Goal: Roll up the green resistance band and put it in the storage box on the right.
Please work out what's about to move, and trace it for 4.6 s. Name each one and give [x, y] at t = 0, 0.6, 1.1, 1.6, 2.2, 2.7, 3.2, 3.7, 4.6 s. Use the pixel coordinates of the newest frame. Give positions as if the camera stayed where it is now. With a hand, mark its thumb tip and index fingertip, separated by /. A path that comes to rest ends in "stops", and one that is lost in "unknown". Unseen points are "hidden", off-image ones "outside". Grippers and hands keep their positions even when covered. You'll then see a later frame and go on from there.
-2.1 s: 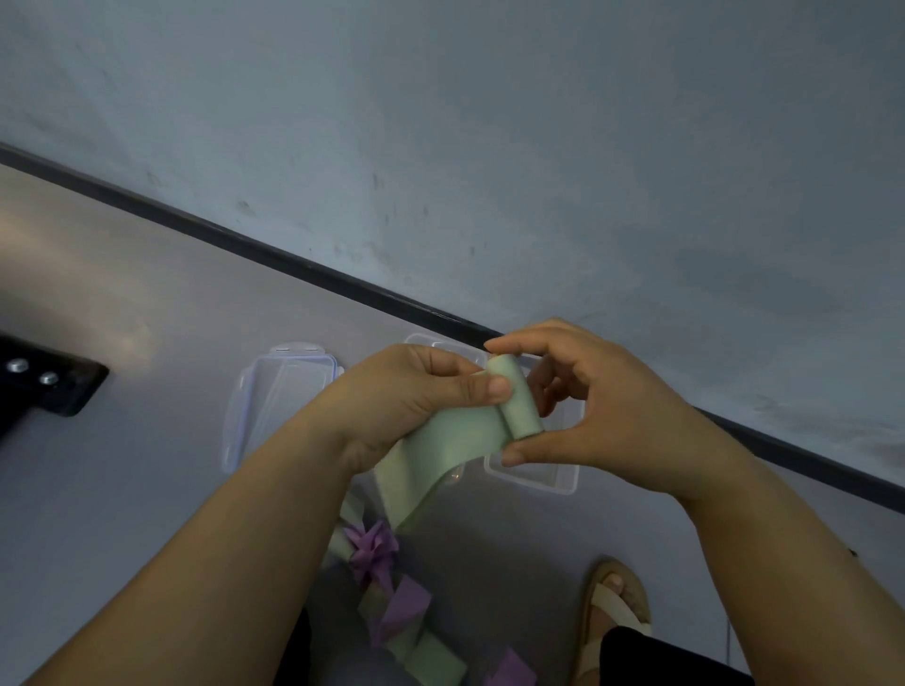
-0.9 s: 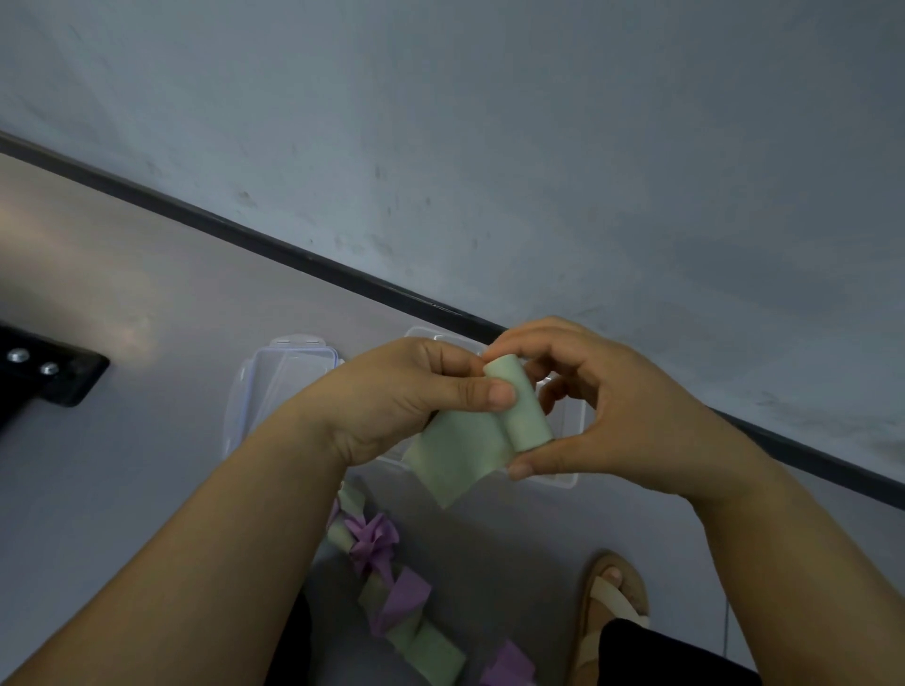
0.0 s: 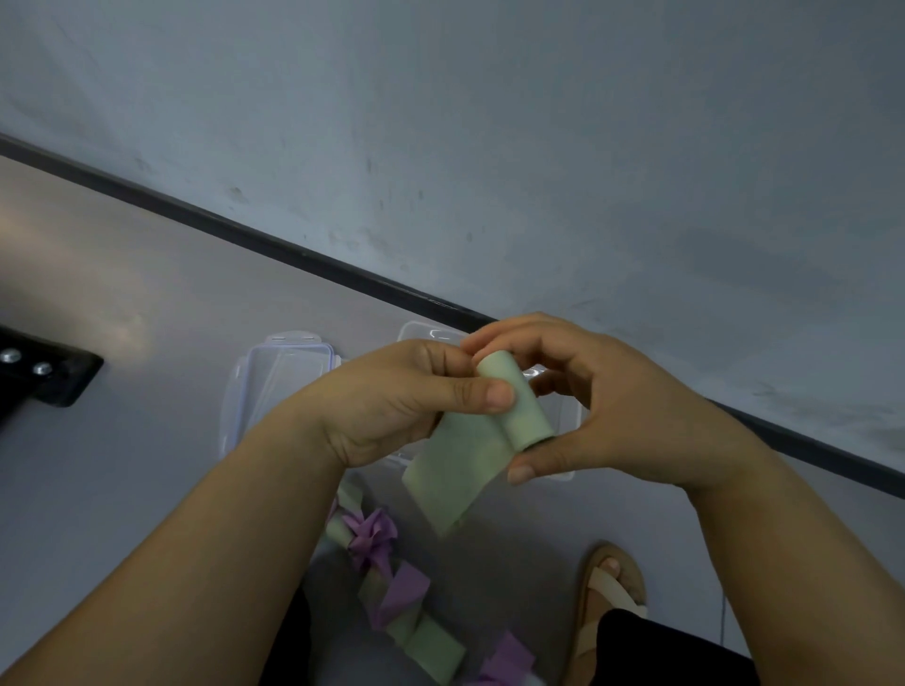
green resistance band: [498, 421] [513, 412] [511, 411] [502, 424] [505, 417] [517, 408] [507, 414] stops
left hand: [520, 419]/[525, 422] [521, 447]/[522, 431] [515, 414]/[529, 419] [525, 426]/[519, 429] [516, 423]/[528, 420] [506, 432]/[519, 426] [520, 410]/[519, 418] [522, 414]/[521, 425] [515, 416]/[537, 424]
right hand: [496, 477]/[462, 357] [512, 478]/[478, 377] [517, 469]/[474, 346] [512, 476]/[482, 369] [511, 471]/[463, 354] [531, 473]/[489, 352] [515, 467]/[475, 344] [524, 467]/[484, 350] [538, 478]/[486, 363]

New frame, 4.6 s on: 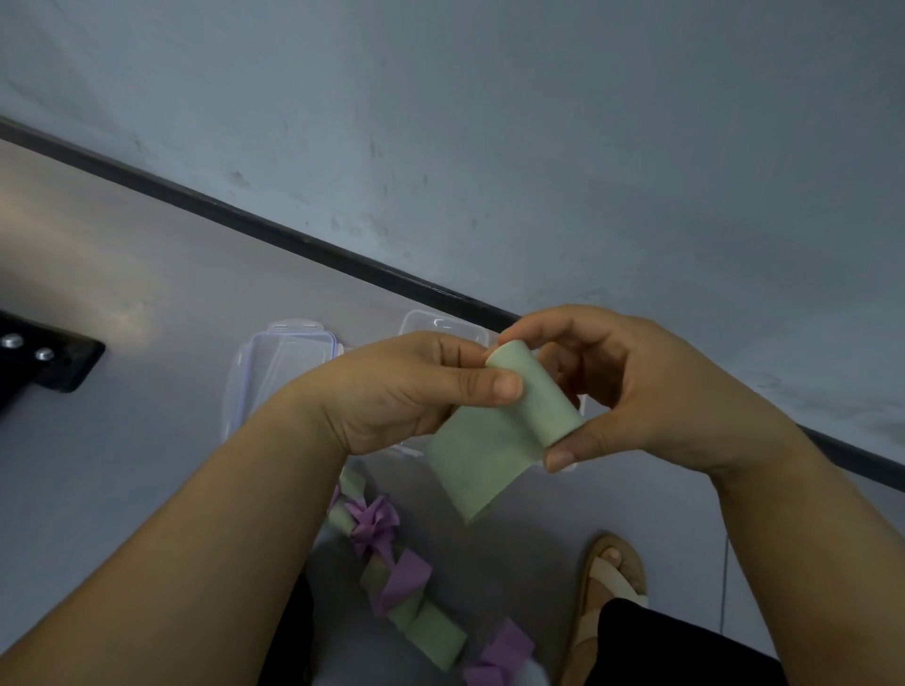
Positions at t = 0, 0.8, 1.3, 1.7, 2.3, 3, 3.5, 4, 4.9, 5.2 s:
green resistance band: [520, 407] [517, 409] [529, 404] [516, 419] [520, 390] [517, 397] [515, 414] [521, 395] [531, 367] [520, 374]
left hand: [526, 403]/[547, 413] [543, 402]/[530, 408] [531, 402]/[542, 418] [545, 401]/[526, 418] [530, 383]/[527, 408] [545, 389]/[535, 400] [530, 397]/[522, 405] [533, 395]/[528, 400] [514, 340]/[508, 347] [498, 352]/[502, 349]
right hand: [548, 467]/[495, 350] [521, 456]/[486, 335] [541, 465]/[493, 340] [511, 459]/[480, 366] [526, 456]/[497, 334] [526, 467]/[483, 337] [513, 451]/[488, 366] [515, 443]/[492, 338] [524, 407]/[513, 322] [510, 410]/[494, 335]

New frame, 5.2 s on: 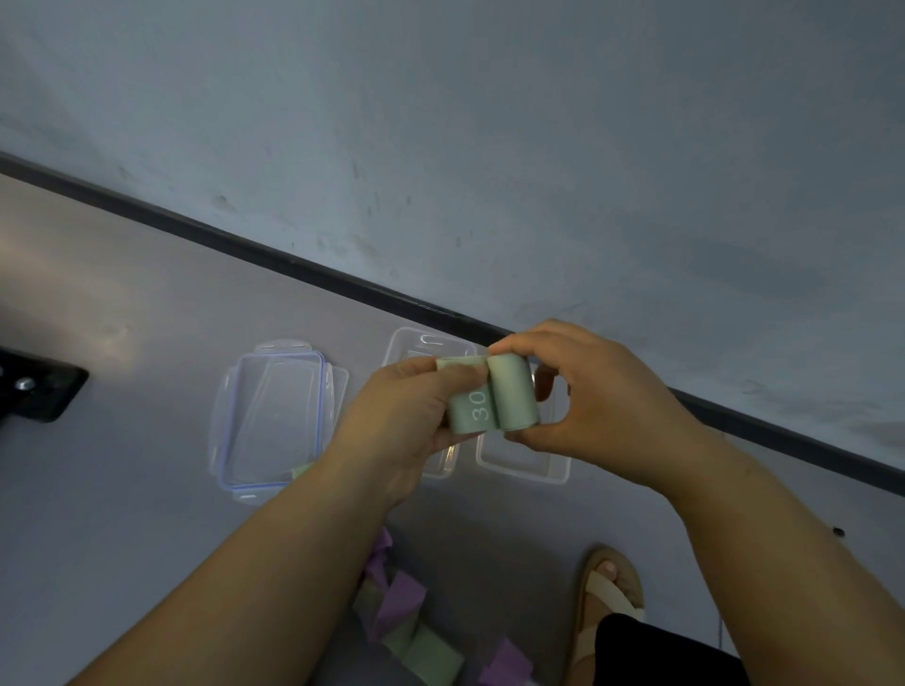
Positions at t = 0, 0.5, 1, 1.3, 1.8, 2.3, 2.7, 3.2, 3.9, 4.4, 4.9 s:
green resistance band: [502, 393] [494, 392] [500, 367] [497, 363] [497, 371] [495, 374] [500, 379] [495, 361] [490, 372] [508, 378] [500, 390]
left hand: [480, 371]/[484, 368] [507, 377]/[484, 368] [486, 351]/[502, 356] [478, 346]/[493, 355] [482, 343]/[495, 359] [508, 371]/[507, 360] [508, 376]/[512, 371] [490, 358]/[489, 349] [501, 381]/[497, 356] [508, 390]/[516, 353] [513, 410]/[521, 367]
right hand: [493, 430]/[474, 356] [473, 422]/[460, 343] [486, 415]/[492, 319] [485, 412]/[491, 318] [482, 408]/[480, 325] [465, 418]/[467, 323] [472, 417]/[474, 339] [479, 397]/[488, 312] [461, 420]/[489, 346] [498, 372]/[501, 351] [487, 375]/[500, 366]

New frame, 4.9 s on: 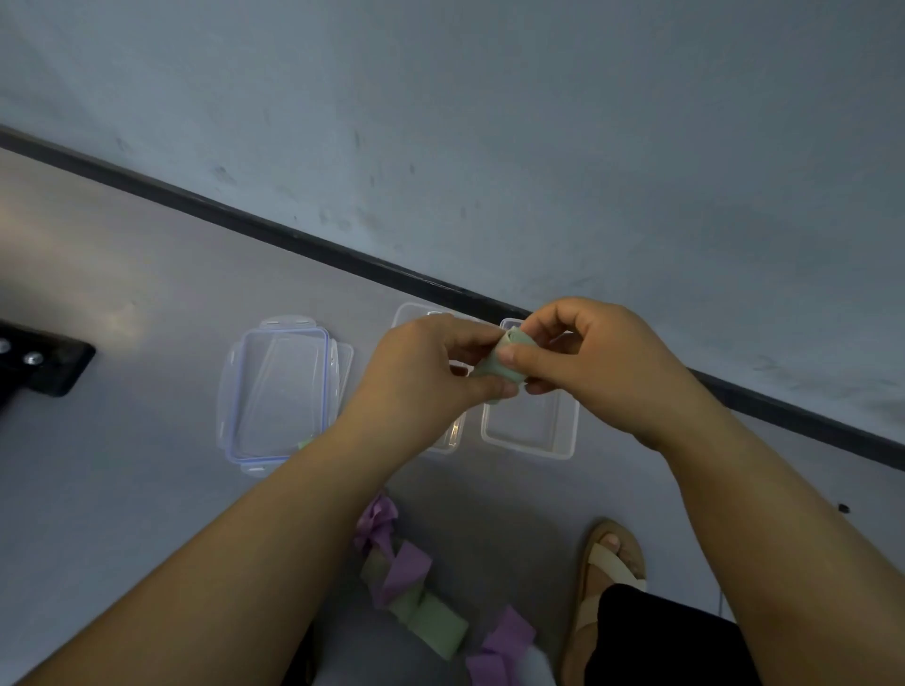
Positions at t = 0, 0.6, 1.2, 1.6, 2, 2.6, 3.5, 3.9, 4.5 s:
green resistance band: [506, 359] [464, 416] [456, 414] [461, 400] [506, 391] [603, 422] [662, 437] [674, 438] [634, 427]
clear plastic storage box: [430, 378] [430, 378] [425, 377] [423, 363] [412, 400] [428, 372] [428, 385] stops
clear plastic storage box: [532, 399] [532, 399] [532, 399] [532, 399] [532, 399] [532, 399] [555, 382] [577, 414] [541, 410]
left hand: [519, 380]/[528, 336] [420, 395]/[423, 375] [389, 438]/[400, 428] [405, 403]/[410, 399] [392, 378]/[411, 378] [403, 423]/[410, 423] [538, 430]/[539, 423] [560, 391]/[580, 392] [516, 455]/[527, 455]
right hand: [493, 343]/[506, 335] [458, 403]/[467, 385] [454, 417]/[460, 397] [455, 400]/[462, 382] [498, 383]/[508, 367] [591, 420]/[609, 399] [654, 438]/[662, 421] [666, 432]/[675, 415] [627, 424]/[638, 408]

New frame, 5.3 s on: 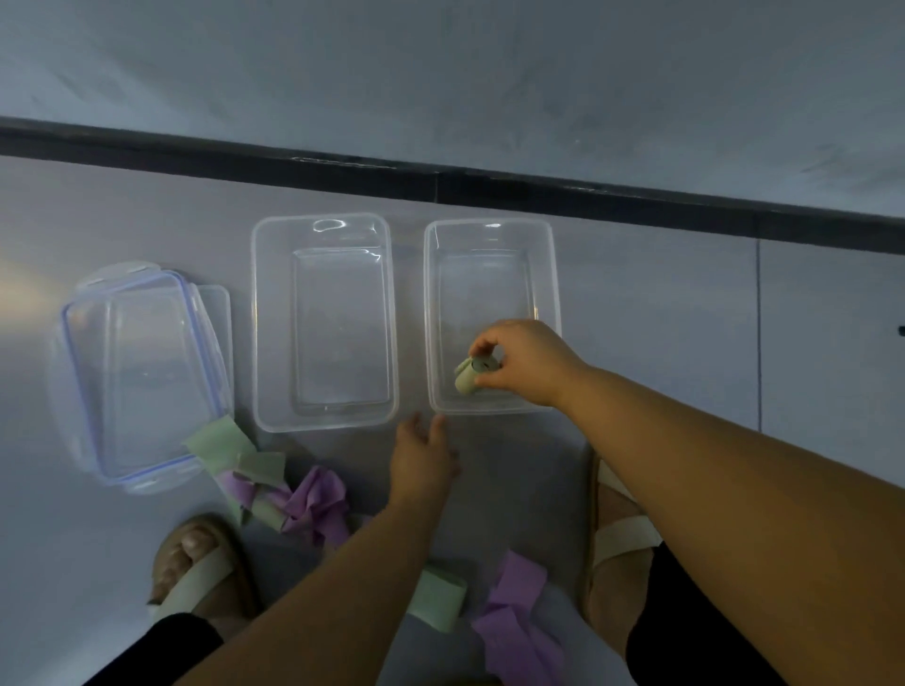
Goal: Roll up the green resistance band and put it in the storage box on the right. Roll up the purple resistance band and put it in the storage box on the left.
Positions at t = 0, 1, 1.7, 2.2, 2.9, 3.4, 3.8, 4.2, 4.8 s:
green resistance band: [474, 373] [456, 392] [451, 389] [453, 390] [456, 390] [457, 388] [458, 387] [458, 387] hidden
green resistance band: [436, 597] [436, 597] [436, 597] [436, 597] [436, 597] [436, 597] [436, 597] [400, 573] [350, 513]
purple resistance band: [317, 505] [317, 505] [317, 505] [317, 505] [317, 505] [317, 505] [317, 505] [315, 510] [324, 619]
left hand: [437, 419]/[430, 414] [440, 399]/[446, 385] [439, 399]/[449, 385] [436, 390]/[436, 387] [427, 403]/[433, 411] [353, 463]/[363, 466] [331, 526]/[336, 512] [372, 543]/[373, 515] [278, 515]/[283, 541]
right hand: [476, 376]/[472, 354] [457, 387]/[439, 385] [454, 386]/[451, 367] [453, 384]/[459, 355] [459, 379]/[457, 358] [379, 419]/[395, 410] [422, 606]/[437, 539] [413, 533]/[409, 540] [326, 441]/[324, 439]

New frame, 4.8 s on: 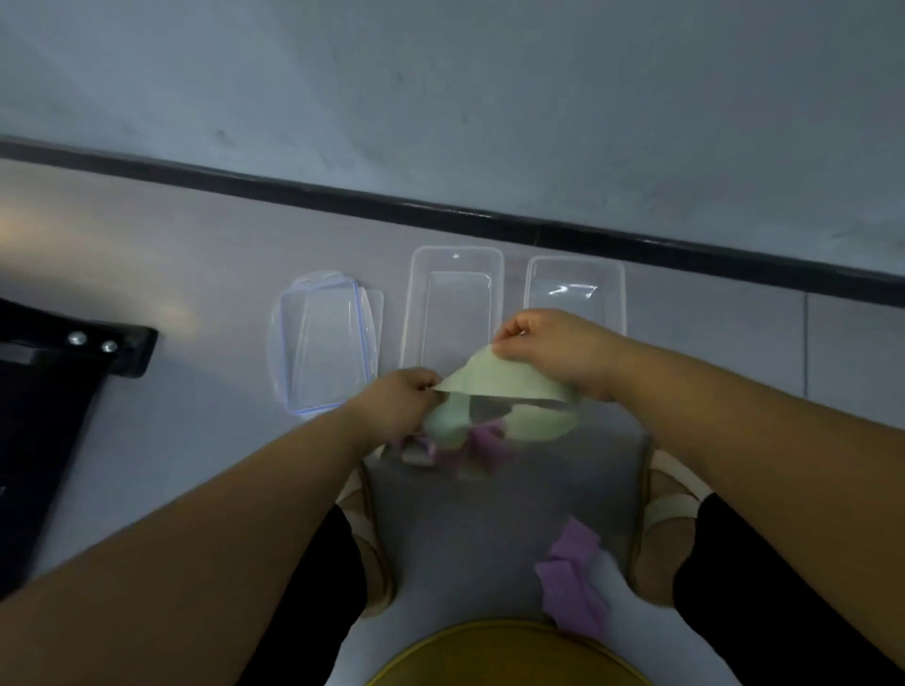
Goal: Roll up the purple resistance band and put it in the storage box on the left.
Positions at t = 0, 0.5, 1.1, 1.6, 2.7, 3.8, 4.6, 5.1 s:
green resistance band: [498, 385] [431, 418] [462, 468] [445, 440] [391, 441] [418, 429] [474, 449] [449, 470]
purple resistance band: [474, 447] [449, 532] [391, 544] [408, 497] [317, 409] [333, 435] [365, 446] [415, 563]
left hand: [448, 395]/[450, 409] [392, 387]/[426, 393] [458, 514]/[441, 466] [371, 395]/[391, 410] [287, 357]/[302, 379] [300, 383]/[316, 398] [328, 428]/[348, 430] [397, 490]/[377, 433]
right hand: [491, 344]/[487, 347] [473, 565]/[491, 479] [418, 380]/[406, 427] [390, 455]/[432, 408] [462, 316]/[454, 345] [483, 350]/[506, 358] [476, 496]/[466, 381] [400, 481]/[414, 489]

